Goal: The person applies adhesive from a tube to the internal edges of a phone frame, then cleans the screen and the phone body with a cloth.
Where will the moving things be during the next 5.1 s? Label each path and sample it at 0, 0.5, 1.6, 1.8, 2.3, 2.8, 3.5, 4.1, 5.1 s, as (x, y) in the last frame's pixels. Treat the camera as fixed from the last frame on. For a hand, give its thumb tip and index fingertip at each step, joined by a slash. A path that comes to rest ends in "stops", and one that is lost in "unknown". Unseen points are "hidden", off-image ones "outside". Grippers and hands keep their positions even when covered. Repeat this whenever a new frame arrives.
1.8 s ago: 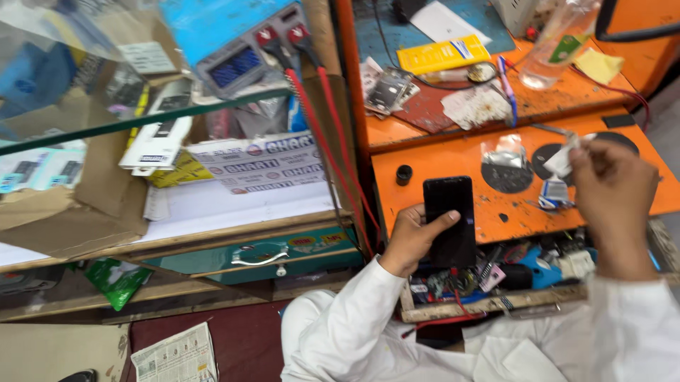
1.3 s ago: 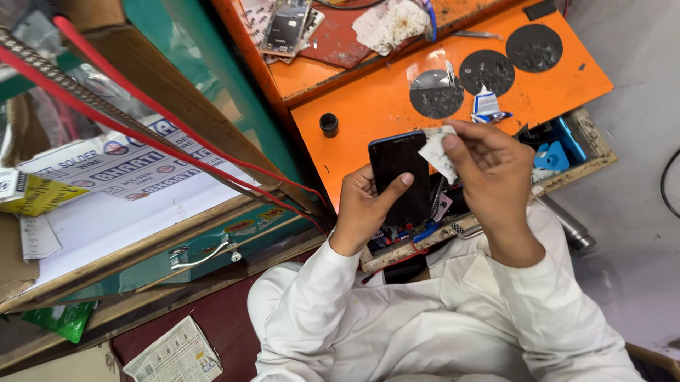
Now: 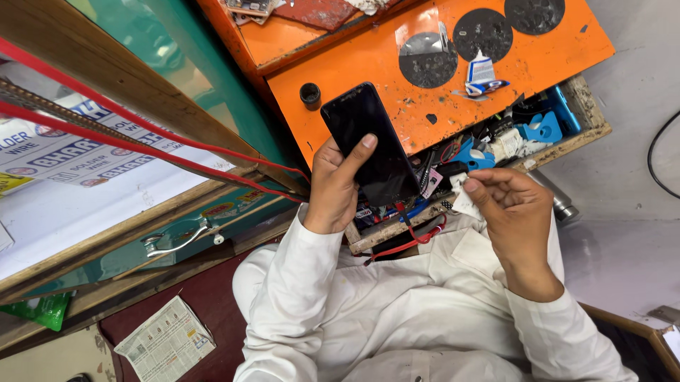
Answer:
black smartphone with blue frame: (370, 144) (367, 146) (365, 147) (359, 146) (359, 146) (363, 147) (369, 148) (373, 148) (386, 171)
crumpled white tissue: (465, 196) (411, 194) (402, 191) (396, 192) (358, 245) (410, 189) (470, 154) (454, 163) (404, 197)
red multi-head charging cable: (412, 241) (400, 246) (393, 244) (389, 243) (390, 241) (391, 238) (411, 242) (409, 237) (393, 277)
left hand: (370, 140)/(373, 130) (367, 140)/(371, 130) (363, 138)/(365, 128) (357, 139)/(356, 129) (353, 138)/(351, 125) (361, 139)/(356, 121) (366, 142)/(365, 128) (368, 142)/(368, 128) (362, 150)/(400, 140)
right hand: (465, 186)/(469, 174) (414, 204)/(421, 197) (417, 204)/(405, 191) (408, 208)/(398, 192) (383, 252)/(367, 244) (416, 200)/(421, 185) (477, 162)/(484, 149) (459, 184)/(462, 168) (407, 208)/(412, 194)

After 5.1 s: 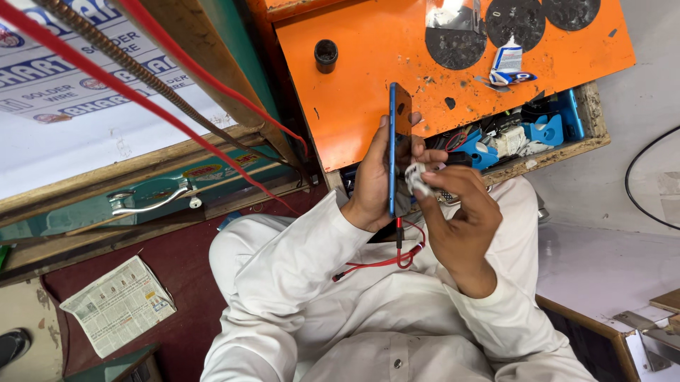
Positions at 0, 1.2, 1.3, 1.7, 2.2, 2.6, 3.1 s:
black smartphone with blue frame: (399, 149) (424, 178) (424, 187) (425, 198) (418, 198) (428, 196) (389, 136)
crumpled white tissue: (419, 178) (485, 105) (528, 106) (532, 132) (479, 135) (475, 124) (526, 100)
red multi-head charging cable: (393, 260) (401, 274) (405, 274) (410, 267) (404, 267) (400, 278) (391, 242)
left hand: (378, 122)/(419, 118) (426, 144)/(465, 154) (424, 145)/(475, 157) (400, 153)/(487, 199) (396, 153)/(459, 186) (423, 145)/(466, 178) (398, 120)/(412, 120)
right hand: (419, 191)/(429, 177) (489, 118)/(483, 100) (511, 111)/(518, 91) (520, 153)/(532, 133) (466, 159)/(479, 139) (463, 147)/(464, 130) (532, 108)/(541, 89)

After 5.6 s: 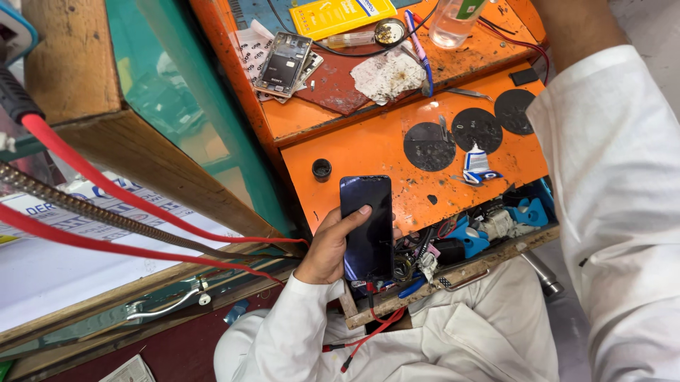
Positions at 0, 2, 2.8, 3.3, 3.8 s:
black smartphone with blue frame: (367, 228) (360, 229) (361, 233) (370, 238) (359, 245)
red multi-head charging cable: (377, 327) (369, 328) (361, 335) (371, 345) (389, 345)
left hand: (364, 209)/(378, 205) (358, 212)/(372, 207) (361, 217)/(377, 217) (369, 222)/(385, 220) (362, 230)/(373, 220)

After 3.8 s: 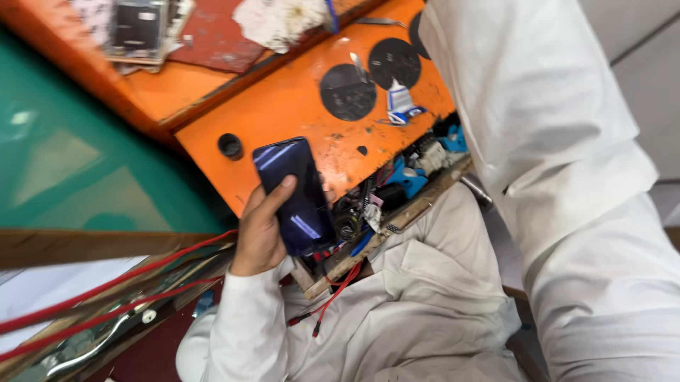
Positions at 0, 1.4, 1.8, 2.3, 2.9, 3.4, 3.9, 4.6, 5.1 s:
yellow cleaning cloth: hidden hidden (347, 220) (324, 184) (333, 208) (330, 192) (330, 164) (340, 219) (340, 230)
red multi-head charging cable: (340, 286) (324, 297) (316, 297) stops
left hand: (292, 178)/(305, 166) (301, 176)/(310, 170) (299, 175)/(309, 168) (300, 178)/(308, 167) (296, 176)/(303, 167) (303, 180)/(309, 170) (314, 187)/(317, 174) (301, 177)/(306, 169) (296, 176)/(301, 165)

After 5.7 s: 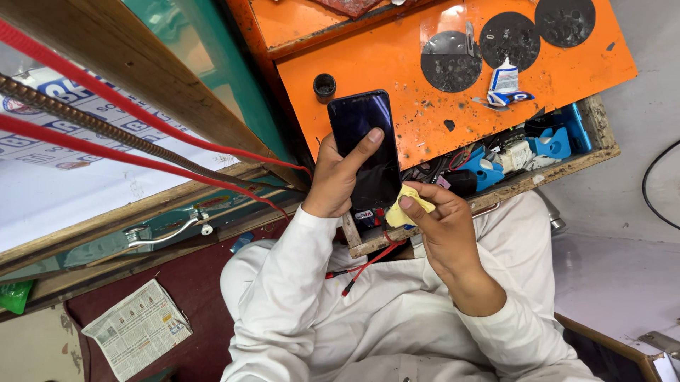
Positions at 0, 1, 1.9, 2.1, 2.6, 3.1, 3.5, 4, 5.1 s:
black smartphone with blue frame: (364, 150) (361, 148) (361, 151) (358, 150) (357, 146) (355, 146) (371, 163) (388, 182) (380, 192)
yellow cleaning cloth: (407, 207) (393, 203) (421, 184) (393, 189) (388, 187) (382, 188) (360, 206) (377, 197) (376, 133)
red multi-head charging cable: (371, 261) (365, 258) (367, 261) (367, 260) (366, 259) (365, 262) (361, 271) (374, 284) (377, 273)
left hand: (376, 135)/(378, 129) (369, 128)/(381, 120) (368, 129)/(380, 126) (365, 127)/(380, 124) (360, 126)/(375, 122) (358, 125)/(374, 119) (318, 122)/(388, 127) (331, 127)/(416, 160) (333, 132)/(407, 140)
right hand: (406, 201)/(404, 186) (388, 209)/(390, 194) (413, 195)/(395, 193) (399, 209)/(381, 206) (399, 205)/(374, 204) (397, 208)/(369, 208) (373, 232)/(354, 226) (388, 214)/(366, 209) (373, 227)/(373, 149)

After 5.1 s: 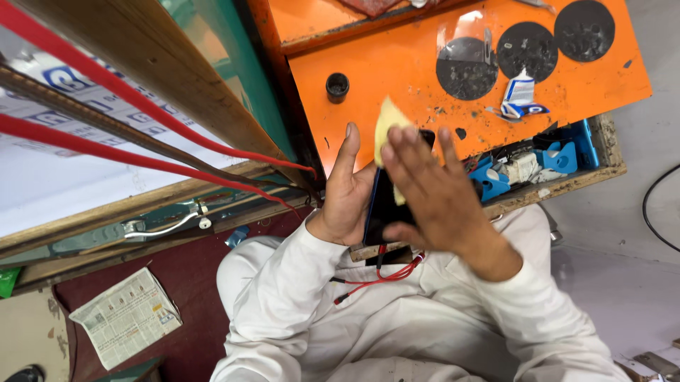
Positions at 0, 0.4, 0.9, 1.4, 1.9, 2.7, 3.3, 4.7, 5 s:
black smartphone with blue frame: (391, 196) (391, 191) (385, 191) (382, 194) (382, 202) (380, 194) (377, 194) (381, 194) (378, 200)
yellow cleaning cloth: (392, 136) (402, 123) (396, 143) (396, 137) (409, 130) (379, 139) (388, 128) (399, 133) (388, 141)
red multi-head charging cable: (382, 279) (384, 275) (374, 280) (368, 284) (372, 282) (371, 280) (372, 280) (370, 284) (369, 287)
left hand: (347, 131)/(422, 144) (356, 138)/(420, 137) (352, 140)/(413, 134) (354, 139)/(407, 129) (362, 152)/(407, 135) (349, 140)/(401, 139) (346, 138)/(399, 130) (354, 140)/(411, 128) (352, 142)/(411, 130)
right hand: (383, 232)/(388, 151) (379, 228)/(402, 132) (366, 236)/(392, 147) (358, 227)/(390, 146) (358, 222)/(385, 138) (359, 244)/(385, 145) (356, 223)/(384, 137) (358, 215)/(388, 138) (356, 221)/(381, 141)

